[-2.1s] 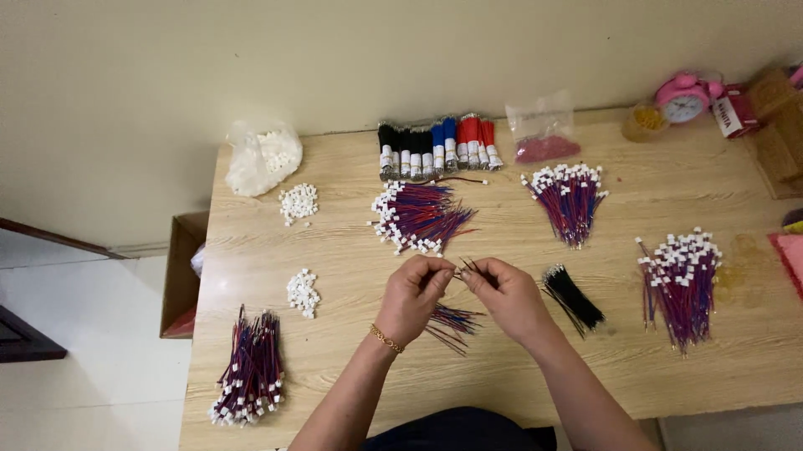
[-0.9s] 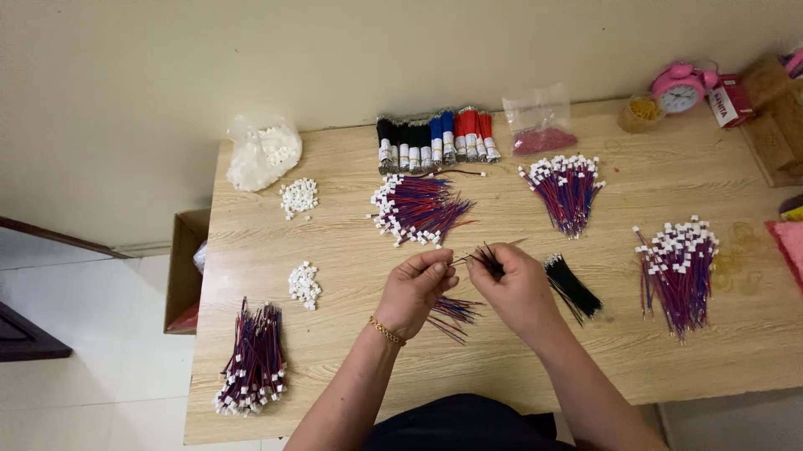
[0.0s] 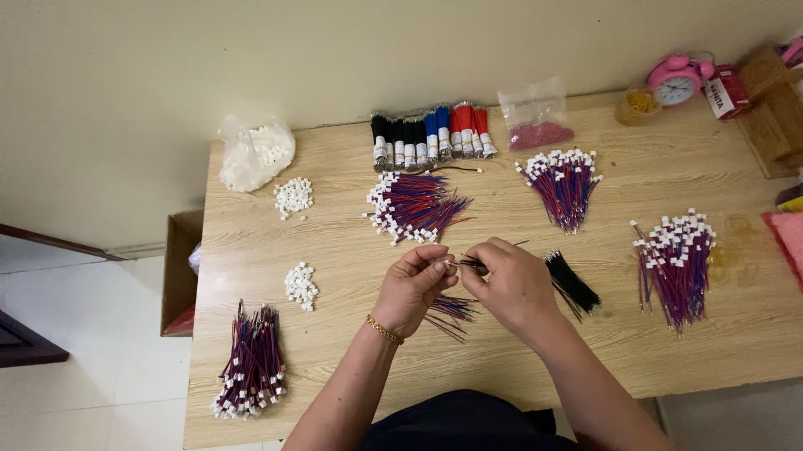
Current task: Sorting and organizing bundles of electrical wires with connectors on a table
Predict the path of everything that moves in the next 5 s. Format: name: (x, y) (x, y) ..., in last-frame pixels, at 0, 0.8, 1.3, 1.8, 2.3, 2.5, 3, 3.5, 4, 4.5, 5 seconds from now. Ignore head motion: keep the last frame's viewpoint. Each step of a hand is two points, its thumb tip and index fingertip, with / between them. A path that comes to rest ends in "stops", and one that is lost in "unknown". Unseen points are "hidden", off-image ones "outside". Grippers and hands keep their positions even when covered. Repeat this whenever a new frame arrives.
small bunch of black wires: (478, 264) (477, 264) (471, 270) (510, 241) (492, 255) (476, 250) (473, 267) stops
red and blue wires with white connector: (448, 264) (448, 266) (449, 274) (438, 293) hidden hidden hidden hidden hidden hidden hidden
red and blue wires with white connector: hidden hidden hidden hidden (427, 240) (427, 242) (451, 264) stops
left hand: (443, 264)/(445, 250) (443, 265)/(444, 252) (445, 277)/(446, 265) (432, 269)/(426, 261) (431, 252)/(424, 249) (422, 255)/(420, 243) (449, 264)/(450, 262) (441, 267)/(446, 261) (442, 266)/(447, 263) (437, 265)/(442, 253) (442, 268)/(443, 254)
right hand: (465, 267)/(468, 267) (463, 268)/(467, 264) (457, 277)/(463, 276) (506, 245)/(496, 248) (488, 256)/(484, 259) (473, 255)/(470, 257) (461, 269)/(460, 266) (462, 266)/(465, 264) (462, 268)/(465, 263) (457, 268)/(462, 267) (462, 267)/(469, 269)

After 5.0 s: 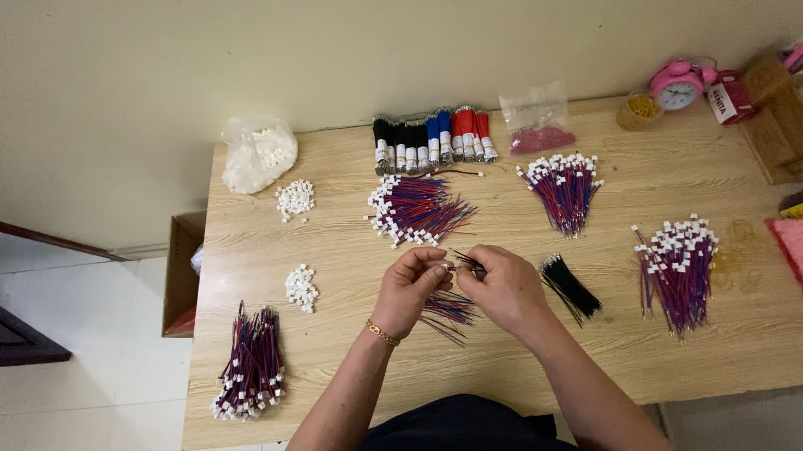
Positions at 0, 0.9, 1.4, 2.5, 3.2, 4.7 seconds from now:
small bunch of black wires: (472, 264) (462, 265) (479, 250) (473, 244) (473, 260) (468, 258)
red and blue wires with white connector: (448, 267) (443, 276) (437, 295) hidden hidden hidden
red and blue wires with white connector: hidden hidden hidden (451, 234) (448, 242) (449, 258)
left hand: (441, 269)/(442, 255) (439, 274)/(443, 268) (424, 285)/(424, 283) (443, 247)/(446, 241) (440, 259)/(445, 254) (439, 257)/(450, 255)
right hand: (461, 268)/(467, 270) (448, 276)/(457, 277) (469, 261)/(467, 263) (463, 245)/(461, 250) (461, 262)/(461, 264) (454, 263)/(459, 262)

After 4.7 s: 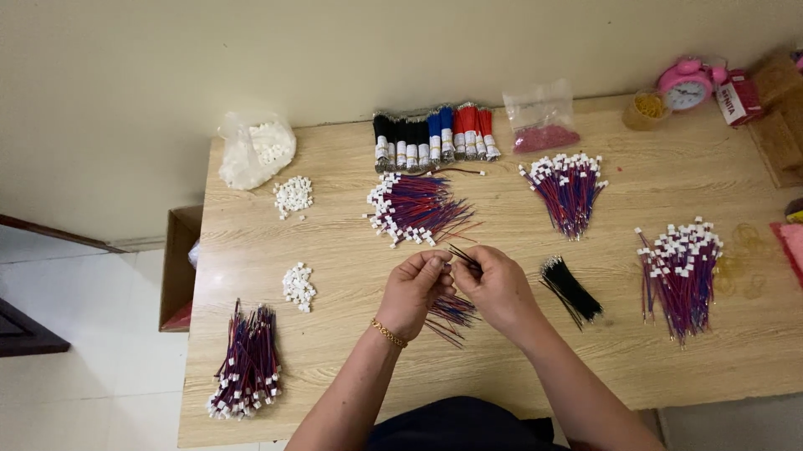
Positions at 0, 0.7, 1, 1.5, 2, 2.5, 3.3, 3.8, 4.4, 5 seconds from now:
small bunch of black wires: (468, 262) (454, 262) (480, 244) (490, 244) (479, 254) (470, 266) (472, 267) (460, 265) (482, 245) (482, 249)
red and blue wires with white connector: (448, 261) (439, 271) (436, 290) hidden hidden hidden hidden hidden hidden hidden
red and blue wires with white connector: hidden hidden hidden (447, 244) (442, 247) (439, 266) (446, 271) (440, 284) hidden hidden
left hand: (438, 260)/(449, 258) (432, 267)/(442, 264) (424, 274)/(422, 273) (432, 248)/(432, 245) (436, 259)/(435, 254) (434, 271)/(440, 258) (439, 272)/(446, 263) (434, 276)/(438, 268) (425, 244)/(422, 236) (420, 244)/(419, 243)
right hand: (454, 267)/(458, 266) (442, 272)/(446, 268) (474, 251)/(471, 251) (487, 250)/(485, 253) (462, 260)/(463, 255) (457, 272)/(460, 269) (459, 275)/(461, 275) (449, 274)/(451, 272) (482, 249)/(481, 255) (481, 253)/(476, 249)

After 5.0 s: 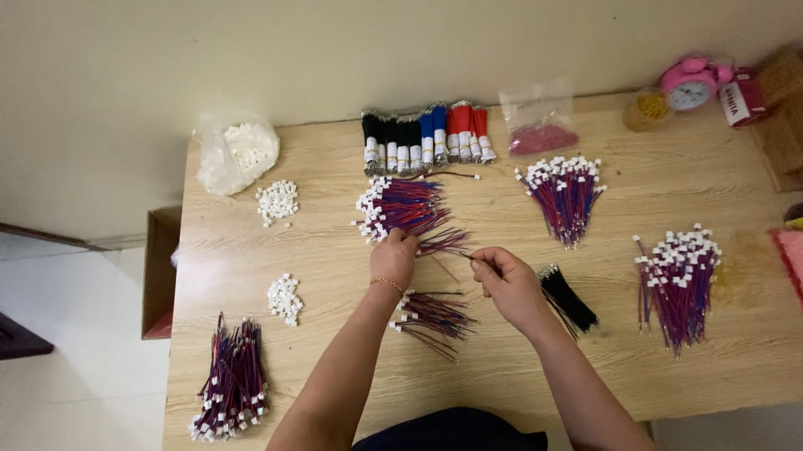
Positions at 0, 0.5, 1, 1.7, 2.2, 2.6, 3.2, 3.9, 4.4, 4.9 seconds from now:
small bunch of black wires: (479, 261) (479, 267) (457, 285) (463, 295) (460, 291) (450, 275) (482, 256) (470, 263) (460, 283) (465, 284)
red and blue wires with white connector: (434, 259) (432, 249) (431, 274) (434, 277) (436, 282) (426, 289) (434, 277) (434, 277) hidden hidden
red and blue wires with white connector: hidden hidden hidden hidden hidden hidden (426, 247) (426, 246) (424, 267) (431, 270)
left hand: (414, 249)/(413, 247) (425, 257)/(428, 248) (428, 282)/(430, 275) (423, 283)/(432, 270) (428, 284)/(434, 272) (413, 288)/(414, 279) (420, 256)/(417, 249) (421, 248)/(423, 241) (416, 270)/(421, 259) (423, 273)/(428, 261)
right hand: (477, 265)/(472, 261) (471, 275)/(468, 268) (443, 291)/(441, 283) (444, 298)/(446, 295) (438, 291)/(440, 287) (446, 276)/(443, 280) (484, 260)/(480, 261) (455, 260)/(455, 257) (445, 281)/(442, 283) (448, 285)/(451, 288)

